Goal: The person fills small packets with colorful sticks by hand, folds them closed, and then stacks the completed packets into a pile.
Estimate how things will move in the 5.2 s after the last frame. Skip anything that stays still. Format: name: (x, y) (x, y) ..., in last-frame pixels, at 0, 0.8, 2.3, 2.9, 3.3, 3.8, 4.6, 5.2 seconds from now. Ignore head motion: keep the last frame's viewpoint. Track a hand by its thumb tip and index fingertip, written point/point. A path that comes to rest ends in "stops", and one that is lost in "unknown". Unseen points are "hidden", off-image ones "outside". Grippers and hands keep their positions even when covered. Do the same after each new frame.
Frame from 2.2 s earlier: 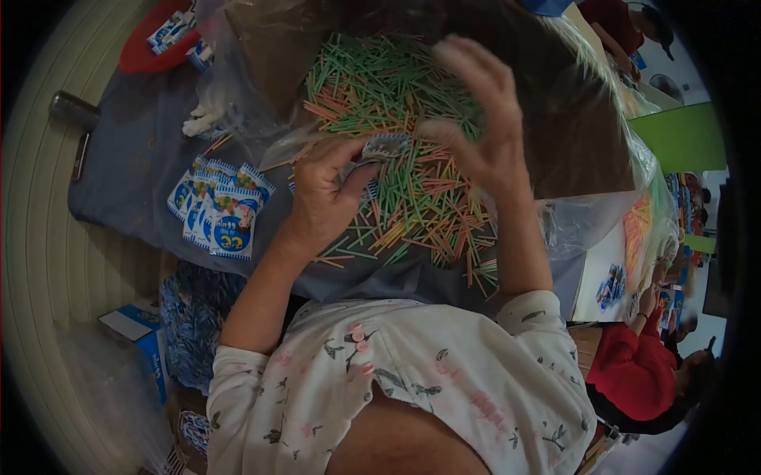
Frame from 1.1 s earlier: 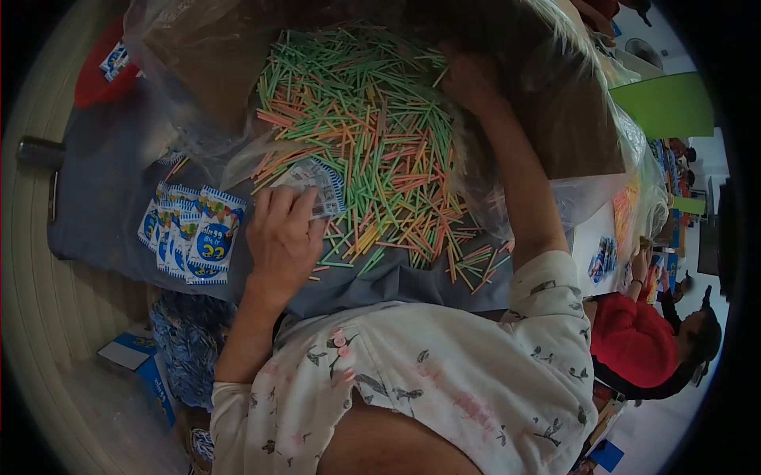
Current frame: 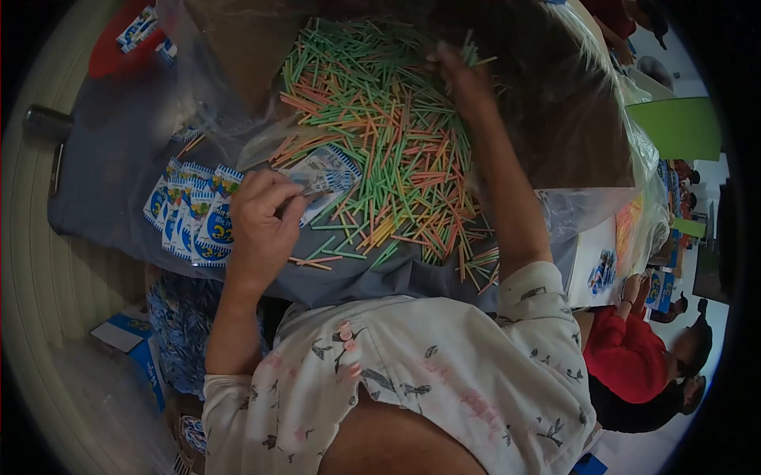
blue and white packet: (319, 182) (397, 133) (393, 99) (387, 100) (380, 106) (379, 101) (382, 111) (387, 100)
bunch of colorful sticks: (468, 57) (493, 102) (482, 88) (481, 89) (472, 88) (494, 81) (484, 81) (449, 87)
left hand: (298, 197)/(298, 188) (397, 150)/(393, 134) (406, 109)/(405, 97) (392, 111)/(389, 98) (386, 121)/(383, 107) (379, 116)/(376, 103) (383, 127)/(379, 112) (396, 113)/(394, 96)
right hand: (445, 40)/(430, 49) (514, 72)/(451, 77) (498, 56)/(430, 62) (483, 57)/(422, 73) (476, 49)/(415, 70) (492, 45)/(441, 47) (502, 47)/(438, 44) (430, 62)/(383, 54)

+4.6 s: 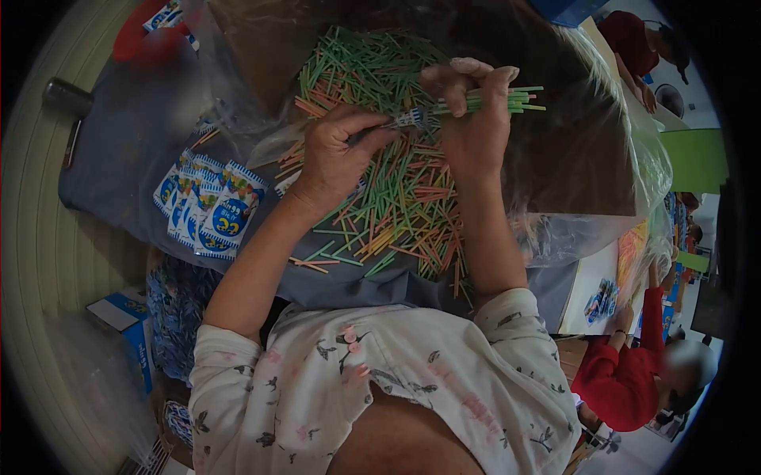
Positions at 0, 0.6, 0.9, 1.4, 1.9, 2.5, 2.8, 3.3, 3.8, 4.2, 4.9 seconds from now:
blue and white packet: (390, 123) (395, 113) (395, 120) (350, 171) (251, 222) (241, 227) stops
bunch of colorful sticks: (490, 101) (454, 105) hidden hidden hidden hidden hidden hidden hidden hidden hidden
bunch of colorful sticks: hidden hidden hidden hidden hidden hidden hidden (475, 70) (501, 89) (457, 109) (504, 97)
left hand: (390, 139)/(387, 124) (403, 126)/(402, 110) (396, 115)/(404, 105) (366, 184)/(374, 149) (252, 193)/(267, 175) (331, 202)/(333, 198) (325, 195)/(325, 190) (312, 201)/(316, 183) (321, 199)/(322, 194) (316, 198)/(316, 193) (314, 200)/(317, 189)
right hand: (509, 69)/(447, 62) (437, 79)/(394, 69) (407, 101)/(373, 77) (376, 100)/(341, 102) (441, 74)/(450, 56) (444, 94)/(447, 83) (435, 108)/(435, 99) (467, 90)/(458, 86) (478, 84)/(472, 78) (453, 132)/(436, 105) (490, 93)/(482, 92)

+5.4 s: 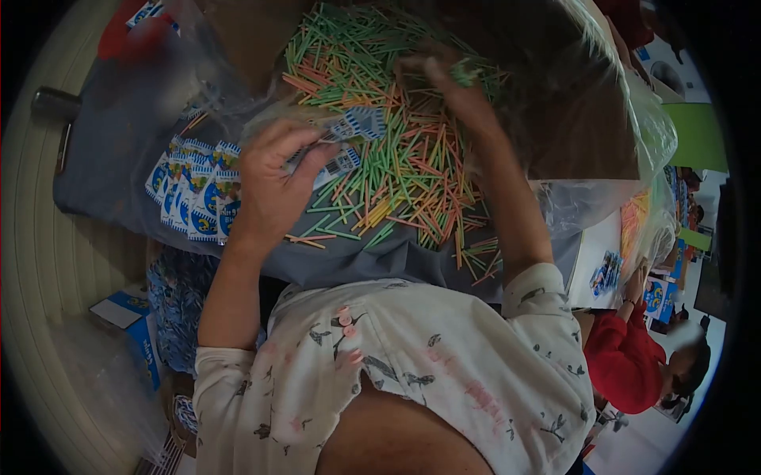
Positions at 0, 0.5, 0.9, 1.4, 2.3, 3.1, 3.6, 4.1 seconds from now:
blue and white packet: (342, 131) (403, 102) (406, 79) (335, 127) (235, 215) stops
blue and white packet: hidden hidden hidden hidden (321, 158) (322, 154) (321, 157) (382, 103)
bunch of colorful sticks: hidden hidden hidden hidden (430, 48) (438, 79) (449, 85) (484, 83)
left hand: (332, 149)/(326, 138) (397, 118)/(399, 100) (397, 96)/(397, 77) (342, 170)/(356, 144) (312, 184)/(314, 169) (314, 189)/(317, 185) (300, 177)/(301, 171) (377, 118)/(374, 107)
right hand: (436, 57)/(413, 57) (449, 50)/(385, 65) (459, 26)/(401, 8) (325, 189)/(292, 106) (446, 61)/(428, 36) (410, 79)/(409, 73) (418, 87)/(418, 80) (470, 66)/(409, 57)

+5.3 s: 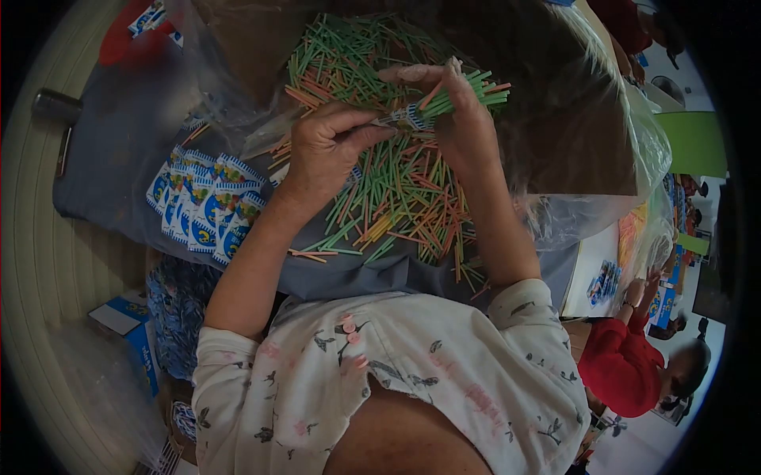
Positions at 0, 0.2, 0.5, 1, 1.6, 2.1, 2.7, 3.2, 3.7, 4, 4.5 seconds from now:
blue and white packet: (392, 120) (398, 117) (416, 92) (377, 127) (237, 230) stops
blue and white packet: hidden hidden hidden hidden (325, 167) (327, 168) (324, 167) (321, 168) (324, 170) (322, 171) (380, 130)
bunch of colorful sticks: (464, 95) (459, 99) (478, 85) hidden hidden hidden hidden hidden hidden hidden hidden
bunch of colorful sticks: hidden hidden hidden hidden hidden hidden hidden (409, 78) (434, 81) (438, 88) (472, 104)
left hand: (379, 135)/(379, 118) (389, 133)/(389, 118) (404, 110)/(407, 96) (375, 152)/(372, 131) (321, 200)/(325, 177) (325, 183)/(325, 171) (321, 189)/(322, 179) (311, 185)/(313, 180) (315, 189)/(315, 183) (310, 198)/(311, 192) (365, 150)/(359, 139)
right hand: (448, 64)/(394, 75) (425, 77)/(386, 81) (479, 57)/(426, 29) (440, 80)/(436, 54) (439, 109)/(411, 69) (434, 105)/(411, 80) (366, 118)/(344, 80) (393, 95)/(404, 68) (396, 85)/(394, 63) (409, 87)/(396, 66) (511, 71)/(408, 78)

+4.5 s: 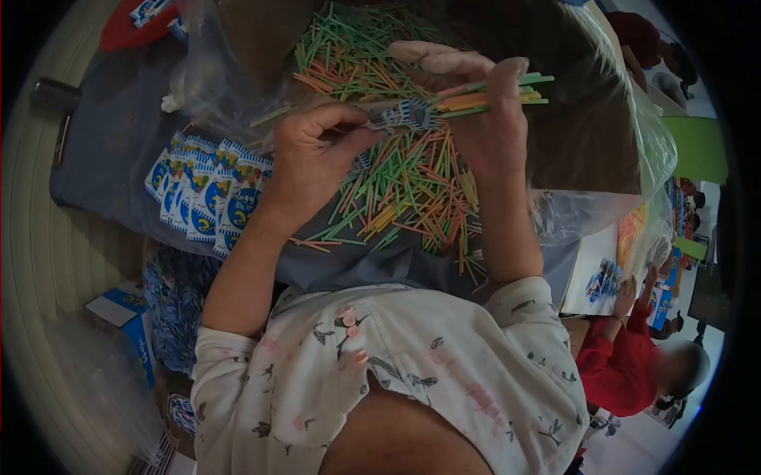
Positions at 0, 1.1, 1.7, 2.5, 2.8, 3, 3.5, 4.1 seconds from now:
blue and white packet: (390, 119) (396, 109) (401, 92) (273, 188) (247, 213) stops
bunch of colorful sticks: (487, 95) (468, 111) hidden hidden hidden hidden hidden hidden
left hand: (375, 138)/(369, 127) (388, 118)/(390, 109) (412, 114)/(412, 93) (281, 180)/(288, 142) (327, 190)/(323, 177) (324, 189)/(322, 173) (320, 181)/(320, 172) (322, 182)/(321, 178)
right hand: (527, 65)/(425, 66) (411, 106)/(382, 86) (436, 77)/(385, 67) (298, 92)/(296, 68) (330, 48)/(343, 25) (324, 18)/(344, 1) (406, 75)/(399, 40) (446, 53)/(459, 31)

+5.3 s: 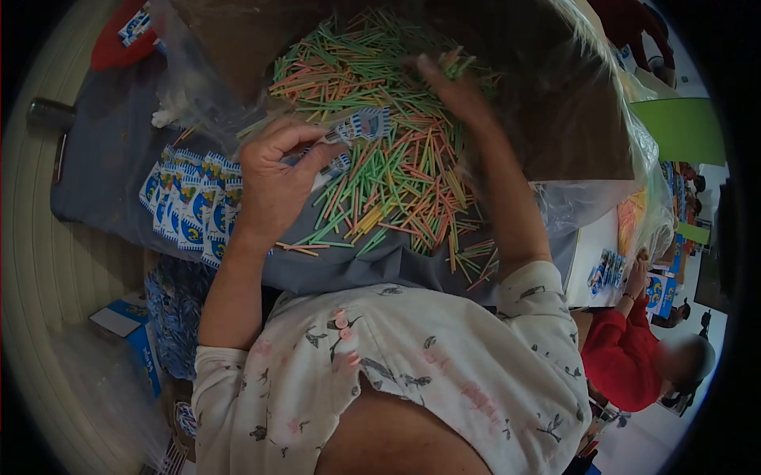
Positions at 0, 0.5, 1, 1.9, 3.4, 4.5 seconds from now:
blue and white packet: (345, 131) (396, 95) (398, 89) (304, 190) hidden hidden
blue and white packet: hidden hidden hidden hidden (317, 159) (351, 118)
bunch of colorful sticks: (453, 65) (492, 72) (430, 84) hidden hidden hidden
bunch of colorful sticks: hidden hidden hidden hidden (464, 50) (504, 58)
left hand: (336, 151)/(328, 138) (385, 111)/(383, 101) (388, 107)/(389, 93) (290, 188)/(292, 176) (305, 167)/(301, 160) (333, 140)/(331, 138)
right hand: (426, 59)/(414, 58) (508, 42)/(421, 31) (444, 40)/(409, 4) (361, 180)/(340, 152) (430, 50)/(430, 40) (486, 43)/(461, 35)

